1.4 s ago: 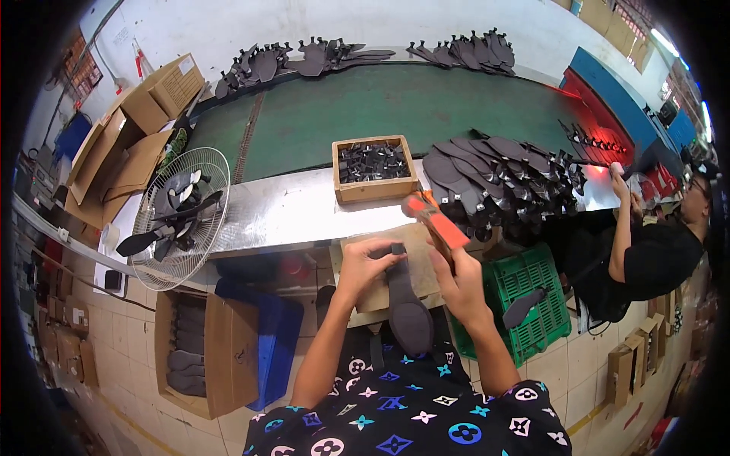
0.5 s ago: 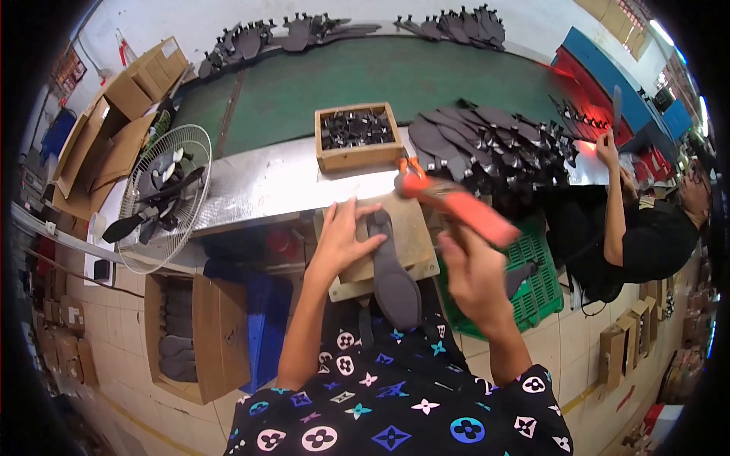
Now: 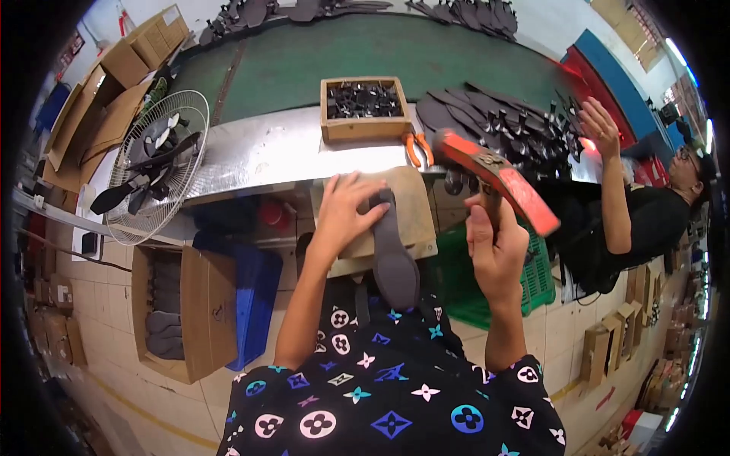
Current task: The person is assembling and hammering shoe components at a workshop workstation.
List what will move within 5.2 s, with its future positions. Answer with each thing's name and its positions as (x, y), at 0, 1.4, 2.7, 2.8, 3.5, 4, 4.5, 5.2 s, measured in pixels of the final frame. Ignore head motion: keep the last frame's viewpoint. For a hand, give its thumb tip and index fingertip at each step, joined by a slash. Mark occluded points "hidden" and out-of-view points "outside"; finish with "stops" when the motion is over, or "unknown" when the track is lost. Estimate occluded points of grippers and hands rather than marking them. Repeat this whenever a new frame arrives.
red-headed hammer with wooden handle: (490, 205) (404, 218) (404, 218) (404, 218) (399, 218) (477, 275) (472, 250) (458, 196)
dark heeled shoe sole: (392, 253) (405, 369) (519, 101) (512, 96) hidden hidden hidden hidden
dark heeled shoe sole: hidden hidden hidden hidden (357, 203) (391, 220) stops
small black heel tip: (386, 196) (458, 338) hidden hidden hidden hidden hidden hidden
left hand: (383, 208)/(382, 186) (441, 351)/(442, 374) (179, 163)/(165, 160) (192, 163)/(179, 156) (355, 184)/(356, 182) (354, 142)/(349, 132) (348, 109)/(346, 112) (339, 88)/(337, 94)
right hand: (475, 209)/(471, 200) (459, 350)/(454, 320) (548, 103)/(555, 111) (546, 94)/(552, 104) (405, 234)/(448, 187) (461, 276)/(459, 291) (453, 243)/(450, 236) (440, 189)/(434, 179)

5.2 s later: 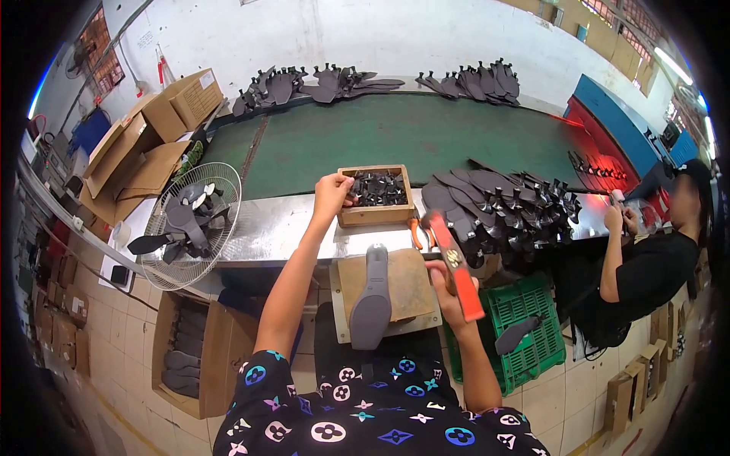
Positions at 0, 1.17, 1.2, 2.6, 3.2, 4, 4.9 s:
red-headed hammer with wooden handle: (453, 277) (476, 261) (476, 263) (404, 242) (388, 250) (408, 266) (416, 285)
dark heeled shoe sole: (373, 300) (373, 300) (373, 300) (382, 311) stops
small black heel tip: hidden (422, 266) (421, 268) (380, 254) (380, 258) hidden (380, 263)
left hand: (352, 178)/(352, 183) (417, 279)/(415, 243) (416, 279)/(416, 249) (384, 264)/(378, 251) (377, 269)/(372, 248) (384, 270)/(380, 251) (388, 284)/(362, 233)
right hand: (434, 272)/(430, 263) (431, 275)/(422, 260) (429, 277)/(422, 261) (388, 255)/(390, 249) (391, 264)/(392, 256) (413, 290)/(417, 284) (414, 303)/(419, 286)

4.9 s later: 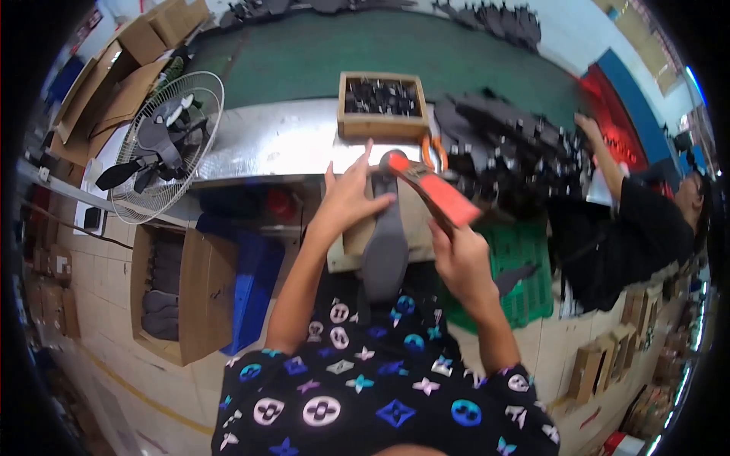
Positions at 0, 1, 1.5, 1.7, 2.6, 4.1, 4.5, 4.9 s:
red-headed hammer with wooden handle: (440, 212) (397, 211) (380, 217) (380, 217) (405, 215) (414, 214) (490, 273) (467, 273)
dark heeled shoe sole: (386, 242) (404, 323) (408, 356) (363, 268) (499, 127) stops
dark heeled shoe sole: hidden hidden hidden hidden hidden (360, 223) (385, 224) (387, 232)
small black heel tip: (384, 182) (419, 258) (448, 318) hidden hidden hidden hidden hidden
left hand: (392, 207)/(365, 146) (417, 277)/(415, 291) (440, 332)/(443, 357) (333, 204)/(336, 177) (354, 170)/(355, 160) (326, 173)/(337, 169) (371, 164)/(358, 142) (359, 98)/(352, 97)
right hand: (431, 233)/(439, 214) (414, 230)/(409, 210) (451, 337)/(444, 308) (453, 232)/(458, 209) (412, 251)/(436, 209) (420, 236)/(442, 216) (471, 279)/(478, 296) (447, 263)/(451, 267)

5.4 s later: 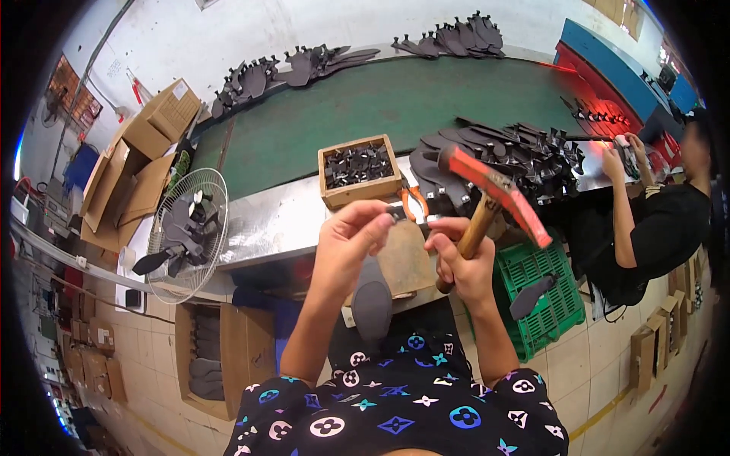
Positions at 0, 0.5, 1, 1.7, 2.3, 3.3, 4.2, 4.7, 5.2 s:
red-headed hammer with wooden handle: (480, 221) (460, 238) (435, 241) (396, 213) (380, 237) (403, 258) (420, 264) (388, 255) (369, 274)
dark heeled shoe sole: (371, 294) (371, 294) (371, 294) (374, 293) (391, 300) (392, 301) (394, 296) (402, 348) (394, 377)
small black heel tip: (396, 212) (410, 267) (386, 266) (375, 232) hidden hidden (382, 240) (394, 294) (405, 327)
left hand: (386, 218)/(390, 210) (402, 270)/(384, 230) (376, 264)/(385, 258) (368, 239)/(362, 229) (381, 251)/(374, 237) (379, 249)/(379, 233) (389, 260)/(370, 220) (396, 312)/(383, 318) (402, 346)/(410, 360)
right hand: (436, 238)/(431, 225) (414, 271)/(409, 259) (392, 274)/(394, 263) (384, 242)/(384, 234) (392, 247)/(385, 235) (411, 280)/(414, 269) (421, 284)/(431, 288) (404, 269)/(405, 251) (408, 346)/(397, 325)

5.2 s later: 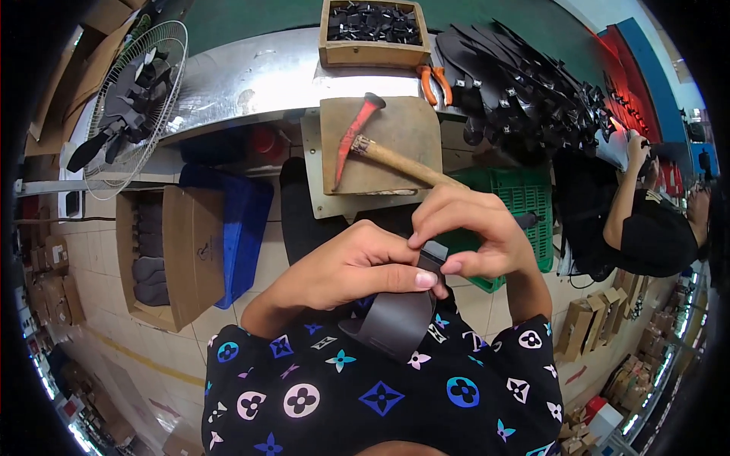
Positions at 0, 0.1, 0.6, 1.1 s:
dark heeled shoe sole: (401, 313) (405, 312) (420, 307) (426, 305)
small black heel tip: (435, 250) (437, 244) (443, 237) (448, 237)
left hand: (430, 279)/(430, 295) (436, 273)/(445, 288) (441, 259)/(446, 289) (446, 264)/(443, 286)
right hand: (447, 284)/(420, 243) (459, 271)/(418, 231) (478, 235)/(420, 238) (489, 237)/(422, 245)

